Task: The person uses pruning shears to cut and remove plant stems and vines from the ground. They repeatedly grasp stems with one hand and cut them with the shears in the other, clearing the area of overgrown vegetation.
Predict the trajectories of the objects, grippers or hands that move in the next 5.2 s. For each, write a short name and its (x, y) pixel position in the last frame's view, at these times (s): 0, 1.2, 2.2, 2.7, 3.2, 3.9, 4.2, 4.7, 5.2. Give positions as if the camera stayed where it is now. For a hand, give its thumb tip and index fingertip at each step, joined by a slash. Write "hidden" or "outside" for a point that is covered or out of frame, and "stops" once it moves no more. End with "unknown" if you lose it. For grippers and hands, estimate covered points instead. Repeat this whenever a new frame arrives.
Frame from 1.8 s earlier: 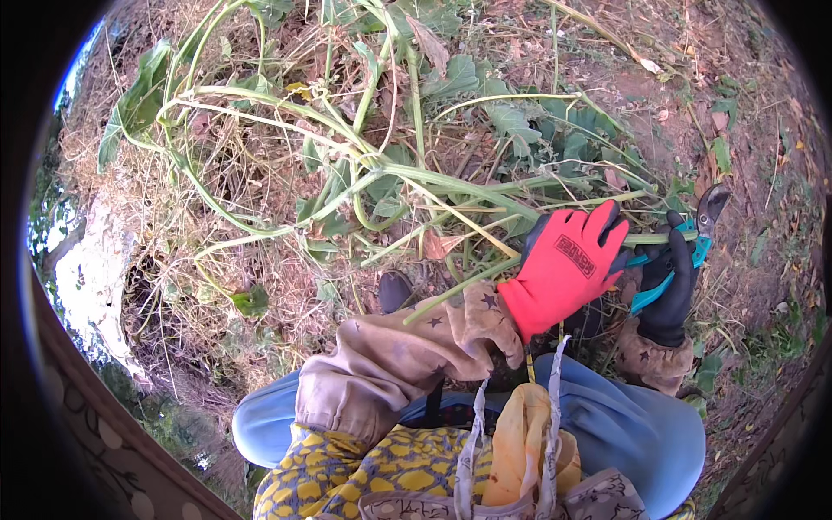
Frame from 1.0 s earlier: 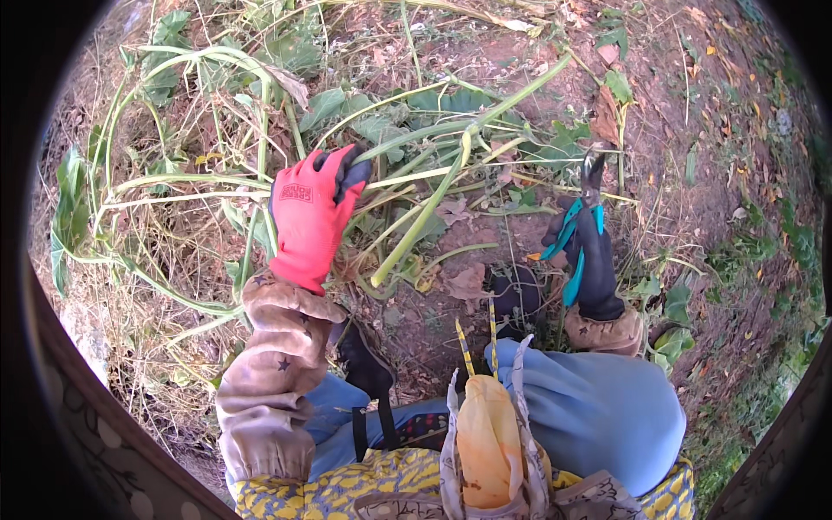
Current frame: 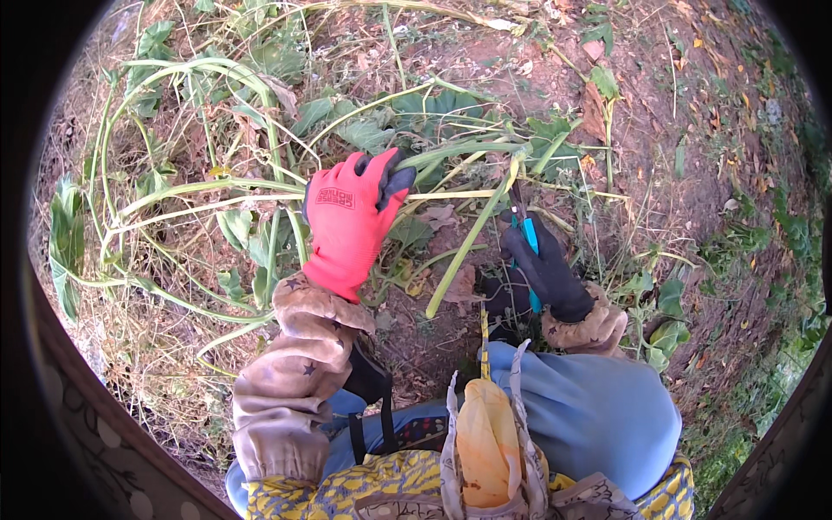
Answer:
teal-handled pruning shears: (523, 224) (554, 189) (562, 179) (565, 173) (507, 225) (510, 194) (521, 190) (481, 219) (481, 214)
long branching green vine: (312, 191) (301, 168) (320, 166) (319, 176) (328, 151) (321, 178) (318, 170) (317, 179) (315, 170)
left hand: (400, 184)/(394, 152) (298, 186)/(290, 147) (366, 234)/(363, 198) (370, 253)/(374, 216) (409, 209)/(408, 167) (407, 234)/(412, 194) (406, 228)/(407, 187) (406, 237)/(411, 195) (409, 238)/(406, 188)
right hand: (505, 236)/(505, 225) (547, 195)/(533, 183) (552, 191)/(537, 191) (556, 184)/(542, 188) (499, 246)/(499, 221) (490, 216)/(499, 193) (500, 209)/(503, 207) (465, 244)/(473, 209) (469, 232)/(475, 237)

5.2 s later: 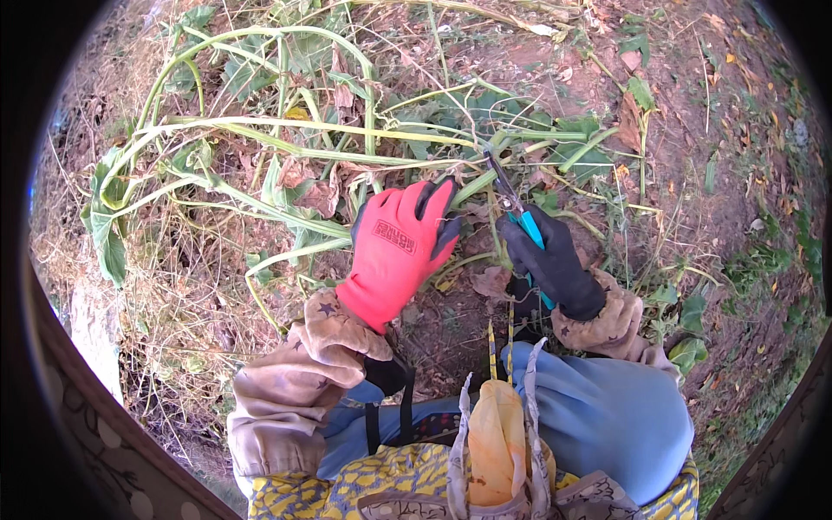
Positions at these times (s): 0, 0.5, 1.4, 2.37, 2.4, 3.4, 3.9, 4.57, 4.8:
teal-handled pruning shears: (517, 214) (574, 186) (609, 183) (538, 219) (536, 214) (543, 212) (617, 188) (643, 191) (610, 214)
long branching green vine: (358, 159) (321, 179) (355, 155) (350, 154) (349, 154) (335, 79) (376, 56) (322, 80) (313, 88)
left hand: (445, 232)/(447, 183) (311, 248)/(287, 201) (402, 169)/(418, 173) (403, 169)/(423, 177) (405, 170)/(424, 177) (485, 153)/(477, 127) (364, 122)/(384, 119) (423, 91)/(421, 63) (407, 80)/(406, 70)
right hand: (504, 231)/(510, 237) (567, 196)/(542, 200) (601, 190)/(582, 175) (535, 240)/(526, 224) (530, 238)/(521, 224) (563, 212)/(499, 231) (633, 194)/(581, 191) (650, 199)/(616, 200) (619, 220)/(581, 219)

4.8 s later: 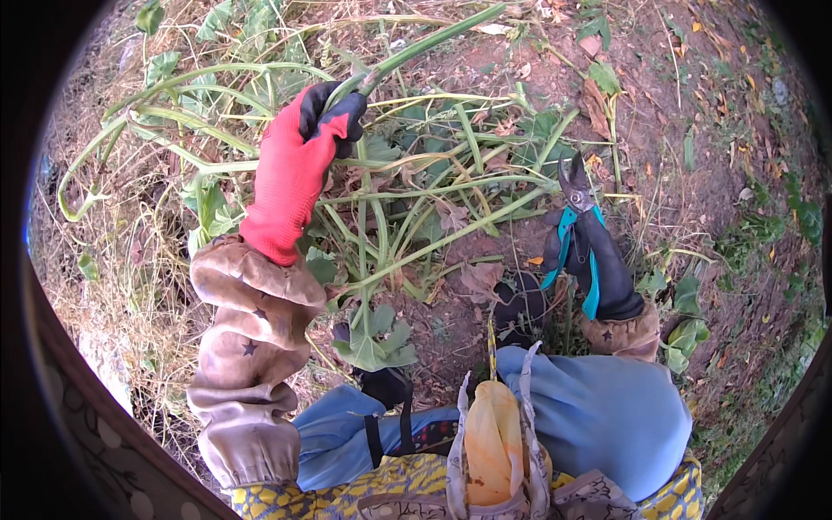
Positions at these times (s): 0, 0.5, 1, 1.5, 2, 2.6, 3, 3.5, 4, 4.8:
teal-handled pruning shears: (580, 208) (524, 206) (586, 189) (532, 212) (534, 209) (534, 207) (543, 191) (566, 202) (542, 222) (580, 197)
long branching green vine: (266, 130) (252, 169) (259, 181) (286, 197) (284, 183) (288, 186) (289, 160) (273, 178) (287, 178) (282, 177)
left hand: (352, 109)/(352, 98) (344, 143)/(351, 132) (357, 163)/(364, 147) (418, 221)/(411, 181) (432, 214)/(423, 167) (428, 223)/(428, 177) (427, 218)/(436, 166) (366, 202)/(367, 160) (405, 216)/(407, 187) (383, 195)/(376, 162)
right hand: (589, 214)/(551, 217) (535, 197)/(507, 218) (591, 197)/(555, 207) (526, 233)/(507, 209) (531, 224)/(509, 229) (538, 216)/(506, 225) (555, 198)/(517, 212) (566, 212)/(542, 200) (533, 250)/(526, 222) (573, 207)/(550, 196)

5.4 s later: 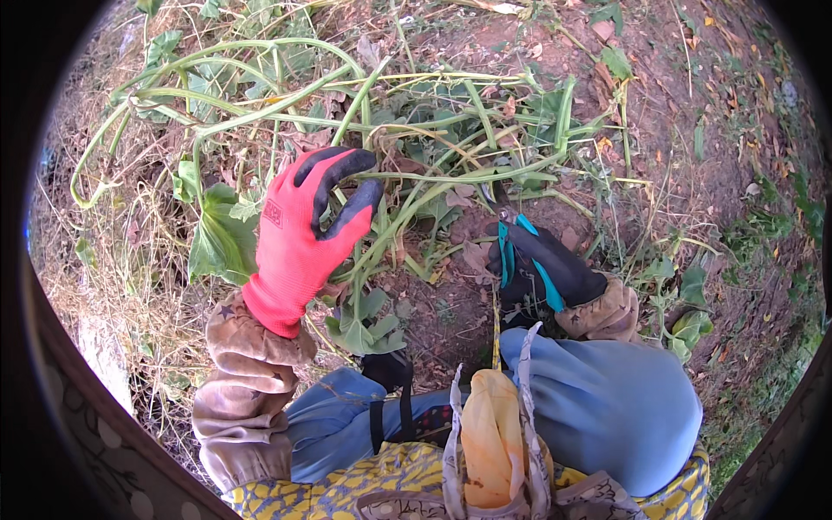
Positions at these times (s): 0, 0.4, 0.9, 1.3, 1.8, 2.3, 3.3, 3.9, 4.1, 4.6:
teal-handled pruning shears: (510, 222) (629, 150) (536, 238) (495, 249) (506, 241) (561, 199) (510, 239) (465, 249) (446, 256) (457, 253)
long branching green vine: (286, 104) (286, 104) (269, 122) (265, 124) (265, 131) (262, 132) (153, 165) (270, 132) (275, 137) (280, 140)
large green leaf with long stalk: hidden hidden (281, 243) (292, 257) (292, 257) (292, 257) (554, 154) (539, 64) stops
left hand: (368, 199)/(361, 156) (337, 203)/(340, 176) (371, 244)/(363, 210) (400, 264)/(378, 219) (427, 267)/(407, 217) (411, 263)/(390, 217) (361, 48)/(359, 27) (393, 277)/(380, 242) (408, 286)/(394, 250) (403, 304)/(399, 269)
right hand: (512, 228)/(494, 238) (634, 154)/(603, 153) (538, 257)/(526, 243) (485, 272)/(484, 230) (499, 259)/(486, 252) (565, 211)/(535, 199) (512, 244)/(496, 229) (463, 279)/(465, 245) (445, 285)/(445, 250) (450, 279)/(463, 261)

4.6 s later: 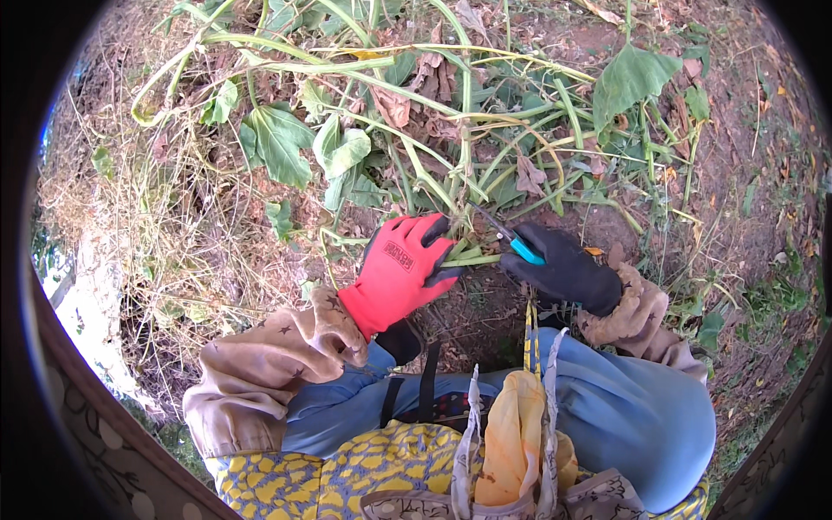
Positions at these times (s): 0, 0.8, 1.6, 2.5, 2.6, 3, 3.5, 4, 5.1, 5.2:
teal-handled pruning shears: (514, 240) (546, 216) (545, 211) (518, 220) (533, 205) (534, 90) (510, 76) (528, 96) (595, 56) (558, 68)
long branching green vine: (358, 75) (346, 68) (346, 69) (355, 74) (356, 79) (358, 71) (336, 71) (285, 79) (295, 90) (292, 98)
left hand: (446, 280)/(453, 242) (419, 260)/(415, 234) (468, 166)/(441, 148) (450, 256)/(445, 215) (458, 270)/(458, 221) (464, 226)/(468, 165) (429, 247)/(427, 194) (358, 211)/(354, 160) (295, 74)/(288, 51) (291, 82)/(282, 61)
right hand: (503, 265)/(516, 250) (532, 242)/(543, 216) (531, 236)/(542, 215) (505, 243)/(515, 230) (521, 228)/(521, 214) (528, 114)/(545, 87) (506, 99)/(523, 72) (537, 123)/(543, 87) (578, 74)/(590, 95) (549, 70)/(552, 109)

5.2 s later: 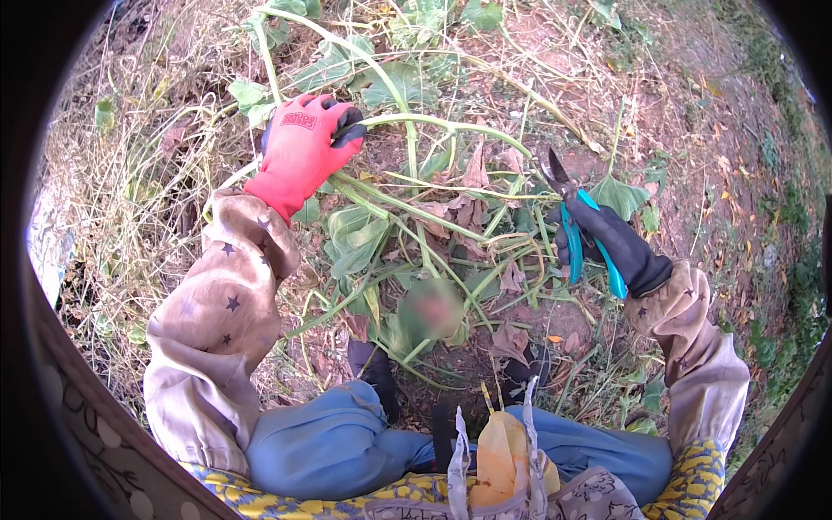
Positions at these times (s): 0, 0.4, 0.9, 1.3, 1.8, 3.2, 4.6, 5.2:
teal-handled pruning shears: (573, 199) (509, 170) (486, 195) (507, 165) (613, 107) (522, 187) (539, 181) (555, 198)
long branching green vine: (338, 153) (352, 173) (346, 178) (346, 135) (389, 114) (421, 166) (437, 190) (427, 211)
left hand: (349, 139)/(347, 114) (360, 171)/(361, 144) (356, 175)/(356, 150) (331, 138)/(316, 72) (347, 154)/(355, 116) (387, 224)/(394, 187) (413, 302)/(434, 270) (425, 323)/(449, 292)
right hand: (571, 201)/(558, 227) (514, 167)/(493, 201) (507, 178)/(472, 217) (519, 156)/(491, 191) (618, 109)/(580, 133) (529, 186)/(504, 216) (534, 181)/(531, 205) (555, 207)/(551, 221)

